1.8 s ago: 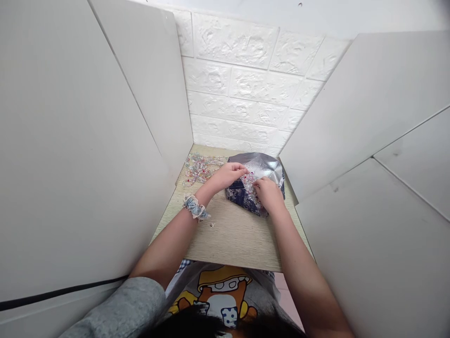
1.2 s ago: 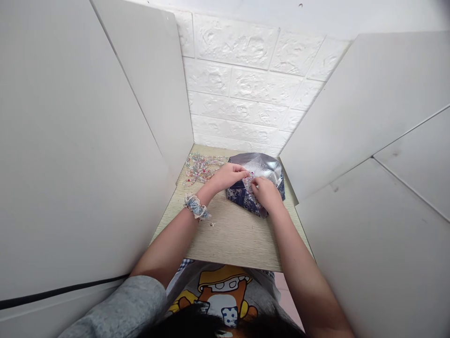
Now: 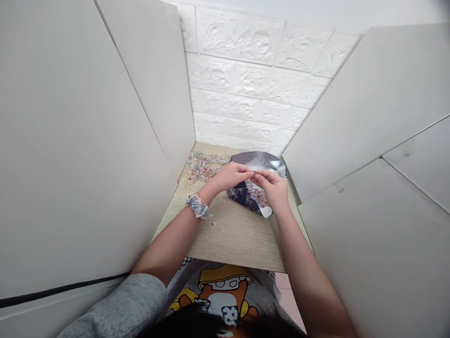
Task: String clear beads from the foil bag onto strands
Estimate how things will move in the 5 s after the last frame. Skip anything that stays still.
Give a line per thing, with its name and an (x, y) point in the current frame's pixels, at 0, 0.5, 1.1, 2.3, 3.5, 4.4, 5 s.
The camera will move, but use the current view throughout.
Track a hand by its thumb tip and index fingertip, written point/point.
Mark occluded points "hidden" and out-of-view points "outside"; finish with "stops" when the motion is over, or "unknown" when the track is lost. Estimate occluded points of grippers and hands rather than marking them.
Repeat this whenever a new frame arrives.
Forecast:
right hand: (256, 177)/(255, 173) (258, 177)/(257, 173) (257, 177)/(257, 173) (254, 180)/(255, 175) (254, 180)/(256, 181) stops

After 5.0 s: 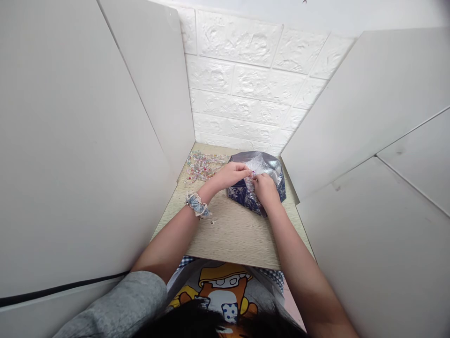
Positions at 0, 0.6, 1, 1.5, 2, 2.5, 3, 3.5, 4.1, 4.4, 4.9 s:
right hand: (255, 180)/(252, 180) (255, 180)/(251, 180) (254, 181)/(251, 182) (259, 171)/(257, 174) (258, 172)/(258, 171) (257, 174)/(257, 171) (256, 175)/(257, 172) (256, 175)/(257, 173) (253, 178)/(254, 175) (254, 178)/(254, 179) (271, 168)/(271, 169)

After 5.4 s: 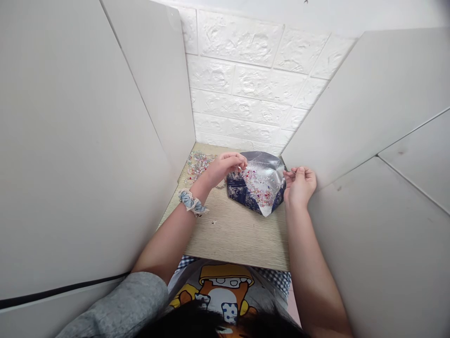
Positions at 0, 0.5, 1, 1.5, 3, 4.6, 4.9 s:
thin thread strung with clear beads: (253, 167) (245, 166) (245, 173) (243, 164) (225, 151) (245, 171) (243, 163)
left hand: (244, 162)/(243, 169) (243, 166)/(242, 172) (247, 174)/(243, 180) (243, 164)/(240, 176) (216, 144)/(224, 153) (247, 172)/(241, 180) (245, 163)/(246, 168)
right hand: (302, 168)/(300, 170) (295, 166)/(297, 166) (249, 173)/(255, 185) (370, 114)/(342, 142) (262, 130)/(238, 140) (271, 162)/(267, 157) (259, 176)/(253, 176)

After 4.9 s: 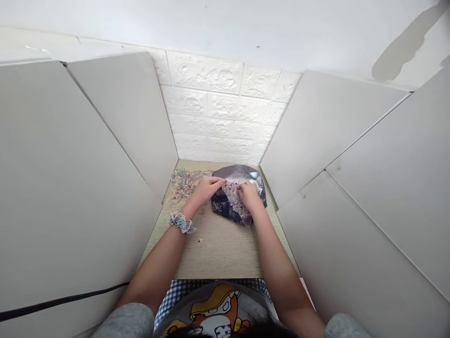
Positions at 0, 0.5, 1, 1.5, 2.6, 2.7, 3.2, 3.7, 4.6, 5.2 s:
left hand: (226, 182)/(228, 185) (219, 183)/(220, 189) (225, 185)/(226, 192) (228, 184)/(230, 191) (227, 186)/(225, 195) (227, 186)/(224, 194) (227, 186)/(222, 194) (226, 186)/(220, 195) (230, 185)/(221, 197) (226, 186)/(229, 192)
right hand: (241, 190)/(237, 190) (241, 190)/(237, 189) (239, 188)/(236, 192) (230, 183)/(230, 183) (231, 184)/(231, 183) (232, 184)/(231, 183) (231, 184)/(231, 183) (230, 185)/(230, 183) (228, 187)/(228, 190) (233, 183)/(232, 185)

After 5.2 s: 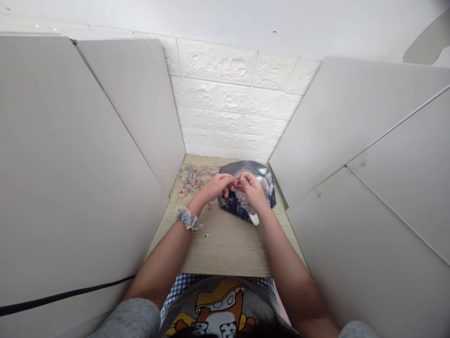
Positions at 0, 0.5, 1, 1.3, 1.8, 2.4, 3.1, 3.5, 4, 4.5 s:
left hand: (234, 181)/(237, 187) (234, 172)/(237, 179) (235, 172)/(234, 173) (236, 175)/(237, 178) (236, 177)/(238, 184) (235, 179)/(234, 188) (238, 178)/(235, 190) (239, 178)/(239, 189) (239, 178)/(239, 186) (234, 175)/(236, 182)
right hand: (241, 177)/(240, 180) (250, 176)/(246, 174) (242, 185)/(238, 185) (240, 185)/(238, 186) (241, 176)/(239, 177) (240, 177)/(238, 177) (237, 180)/(236, 181) (239, 181)/(237, 186) (242, 179)/(238, 181) (240, 190)/(237, 191)

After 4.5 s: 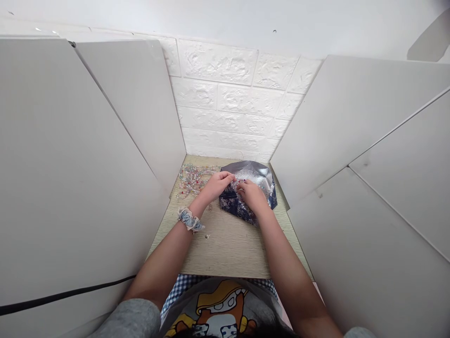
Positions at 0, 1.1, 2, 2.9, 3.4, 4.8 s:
left hand: (234, 176)/(236, 183) (237, 180)/(237, 187) (237, 179)/(236, 186) (237, 180)/(237, 187) (238, 180)/(237, 188) (239, 181)/(235, 193)

